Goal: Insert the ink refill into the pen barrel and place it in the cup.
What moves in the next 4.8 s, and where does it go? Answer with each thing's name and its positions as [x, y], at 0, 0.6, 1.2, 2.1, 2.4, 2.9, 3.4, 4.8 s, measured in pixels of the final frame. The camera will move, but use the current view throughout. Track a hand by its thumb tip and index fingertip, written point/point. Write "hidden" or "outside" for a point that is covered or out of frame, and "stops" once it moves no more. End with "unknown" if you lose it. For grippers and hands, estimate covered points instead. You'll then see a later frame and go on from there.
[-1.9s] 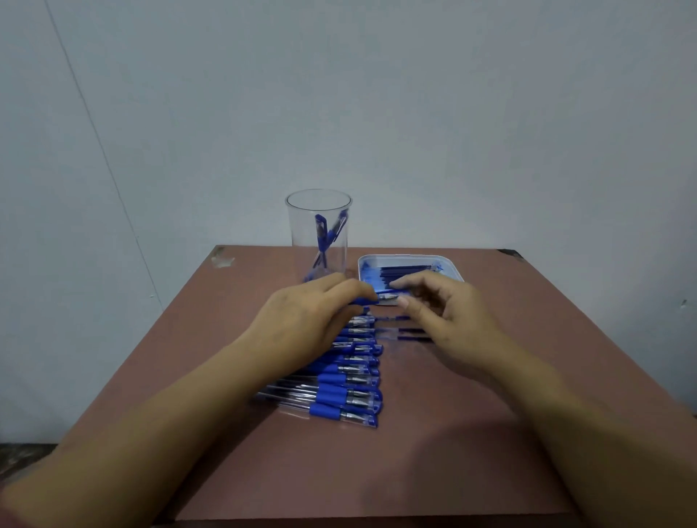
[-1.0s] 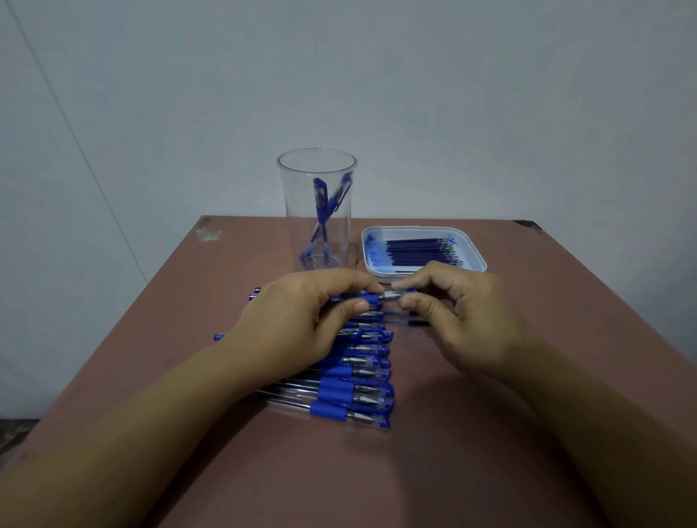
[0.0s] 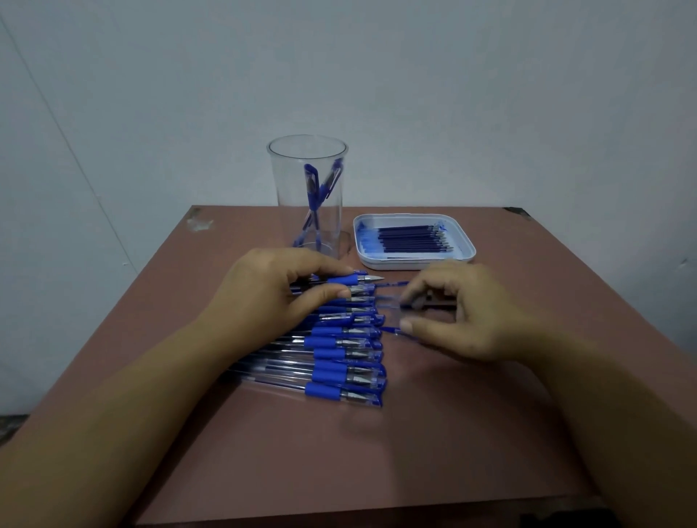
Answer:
clear pen with blue grip: [335, 281] [342, 286] [340, 286] [339, 286] [333, 281] [330, 281] [338, 285] [315, 269]
metal cone pen tip: [372, 279] [380, 284] [379, 284] [376, 284] [393, 280] [397, 316] stops
blue ink refill: hidden hidden hidden hidden [374, 281] [372, 280] [380, 284] [416, 284]
left hand: [349, 287]/[354, 266] [355, 290]/[358, 271] [353, 292]/[358, 270] [355, 292]/[359, 270] [351, 286]/[351, 267] [345, 289]/[349, 268] [356, 294]/[356, 270] [329, 278]/[334, 256]
right hand: [396, 323]/[398, 305] [376, 290]/[374, 274] [375, 294]/[373, 279] [374, 281]/[370, 282] [387, 288]/[384, 276] [401, 307]/[383, 302] [388, 286]/[388, 282] [425, 287]/[421, 283]

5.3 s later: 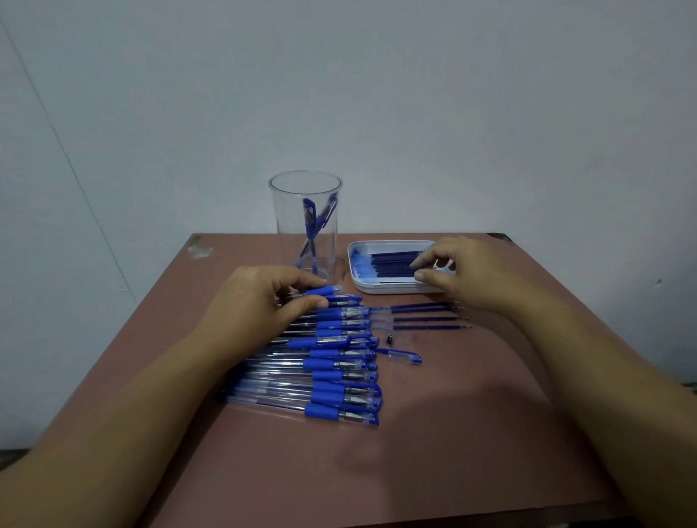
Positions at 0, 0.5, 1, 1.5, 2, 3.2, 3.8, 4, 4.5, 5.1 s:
clear pen with blue grip: [313, 292] [315, 293] [315, 293] [317, 292] [318, 295] [315, 297] [320, 303] [324, 307] stops
metal cone pen tip: [389, 341] [389, 341] [389, 341] [389, 341] [389, 341] [389, 341] [389, 341] [389, 341] [389, 341] [378, 300]
blue ink refill: hidden hidden [396, 278] [416, 265] [413, 292] [402, 296] [392, 297] [372, 304] [366, 304] [364, 304]
left hand: [326, 299]/[331, 278] [325, 299]/[330, 279] [329, 299]/[332, 280] [331, 300]/[334, 278] [334, 302]/[337, 281] [332, 306]/[335, 290] [338, 311]/[345, 290] [344, 315]/[349, 295] stops
right hand: [417, 271]/[413, 269] [412, 279]/[409, 278] [409, 276]/[411, 278] [412, 268]/[407, 267] [418, 294]/[412, 293] [411, 294]/[405, 293] [394, 304]/[390, 285] [379, 304]/[370, 294] [382, 305]/[368, 294] [382, 304]/[378, 298]

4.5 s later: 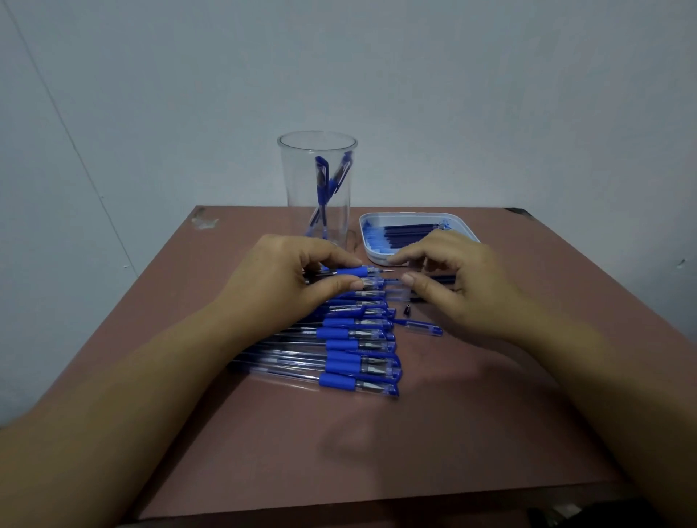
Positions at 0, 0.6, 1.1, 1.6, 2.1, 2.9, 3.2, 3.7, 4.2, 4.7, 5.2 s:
clear pen with blue grip: [342, 272] [342, 272] [349, 279] [351, 271] [357, 265] [360, 273] [360, 274] [341, 268] [355, 279] [362, 284] [395, 108]
clear pen cap with blue clip: [420, 327] [420, 327] [420, 327] [420, 327] [420, 327] [420, 327] [420, 327] [419, 323] [409, 277] [401, 282] [458, 98]
metal cone pen tip: [407, 311] [398, 266] [385, 276] [392, 265] [389, 262] [389, 270] [390, 272] [376, 264] [395, 277] [390, 282] hidden
blue ink refill: [386, 270] [383, 270] hidden hidden hidden hidden hidden hidden hidden hidden [381, 111]
left hand: [361, 281]/[366, 262] [362, 280]/[366, 263] [369, 285]/[371, 265] [366, 276]/[374, 256] [368, 269]/[369, 255] [371, 270]/[374, 255] [371, 273]/[371, 259] [353, 268]/[349, 254] [368, 282]/[366, 268] [371, 287]/[365, 273] [315, 206]/[283, 118]
right hand: [401, 272]/[386, 261] [402, 271]/[399, 263] [383, 273]/[378, 273] [388, 273]/[385, 257] [394, 260]/[392, 254] [393, 268]/[391, 268] [397, 272]/[396, 268] [418, 331]/[418, 322] [406, 282]/[405, 274] [391, 284]/[387, 279] [451, 103]/[454, 85]

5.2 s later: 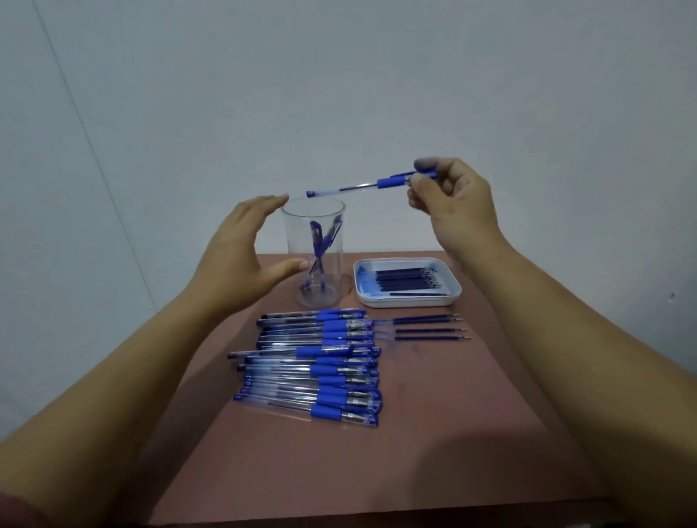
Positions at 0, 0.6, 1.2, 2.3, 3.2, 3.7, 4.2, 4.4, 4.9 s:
clear pen with blue grip: [370, 185] [320, 245] [320, 251] stops
clear pen cap with blue clip: [419, 176] [328, 208] hidden hidden hidden hidden hidden hidden hidden
clear pen with blue grip: hidden hidden hidden [329, 326] [353, 321] [351, 328] [331, 321] [327, 321] [329, 327]
clear pen cap with blue clip: hidden hidden hidden [360, 321] [380, 318] [373, 334] [389, 335] [393, 362] [383, 374]
left hand: [308, 262]/[284, 193] [315, 279]/[292, 205] [331, 297]/[311, 236] [341, 348]/[339, 307] [354, 320]/[369, 303] [350, 327]/[373, 316] [335, 321]/[355, 309] [340, 326]/[346, 308] [344, 338]/[348, 319]
right hand: [414, 180]/[415, 168] [326, 202]/[326, 212] [370, 296]/[366, 291] [369, 319]/[368, 318] [379, 314]/[375, 311] [381, 325]/[377, 321] [399, 325]/[399, 322] [395, 349]/[399, 349] [377, 324]/[376, 320]

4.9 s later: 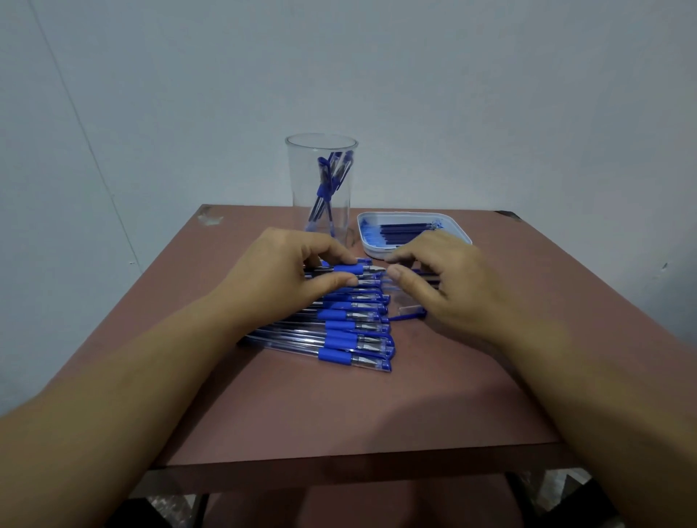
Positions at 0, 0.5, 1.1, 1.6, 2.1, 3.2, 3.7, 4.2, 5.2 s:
metal cone pen tip: [376, 269] [380, 268] [380, 268] [379, 264] [378, 263] [381, 264] [407, 280] [403, 297] [402, 299]
blue ink refill: hidden hidden hidden hidden hidden hidden [376, 260] [376, 263] [395, 268]
right hand: [392, 266]/[388, 265] [380, 276]/[382, 264] [377, 271]/[375, 260] [378, 267]/[371, 250] [382, 260]/[373, 259] [383, 266]/[373, 257] [412, 275]/[398, 273] [410, 291]/[387, 295] [394, 271]/[388, 264]

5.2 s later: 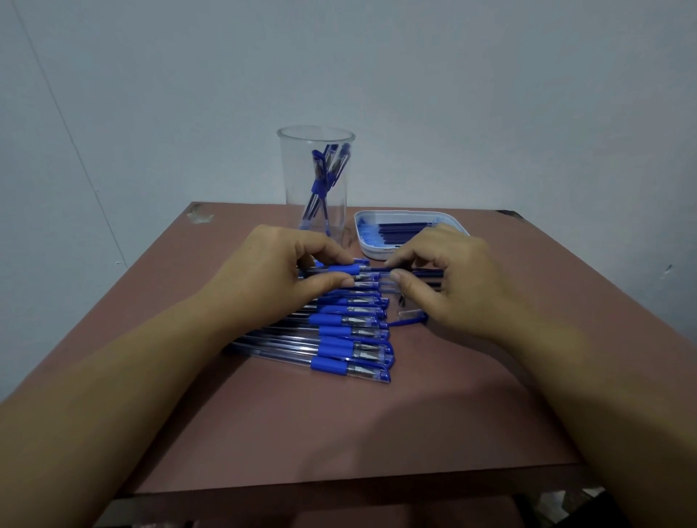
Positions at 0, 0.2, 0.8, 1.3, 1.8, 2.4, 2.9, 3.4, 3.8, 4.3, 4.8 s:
clear pen with blue grip: [337, 269] [339, 272] [322, 261] [324, 260] [319, 258] [320, 253] [320, 251] [319, 257] [323, 263] [323, 258] [332, 267]
blue ink refill: [394, 269] [403, 272] [429, 273] [427, 271] [427, 271] [427, 271] hidden hidden hidden hidden hidden
blue ink refill: hidden hidden [415, 245] [415, 245] [409, 249] [424, 214] [414, 251] [408, 261] [399, 269] [394, 262] [384, 271]
left hand: [357, 280]/[361, 262] [357, 283]/[361, 266] [338, 271]/[339, 257] [338, 270]/[340, 257] [334, 267]/[338, 253] [336, 263]/[341, 249] [335, 263]/[341, 244] [335, 267]/[341, 252] [343, 271]/[347, 256] [341, 265]/[344, 252] [348, 276]/[350, 262]
right hand: [393, 273]/[387, 265] [385, 279]/[382, 257] [435, 273]/[431, 268] [438, 255]/[431, 247] [422, 241]/[415, 242] [425, 216]/[424, 208] [424, 246]/[412, 245] [412, 260]/[404, 257] [402, 269]/[389, 258] [409, 261]/[404, 256] [395, 272]/[389, 264]

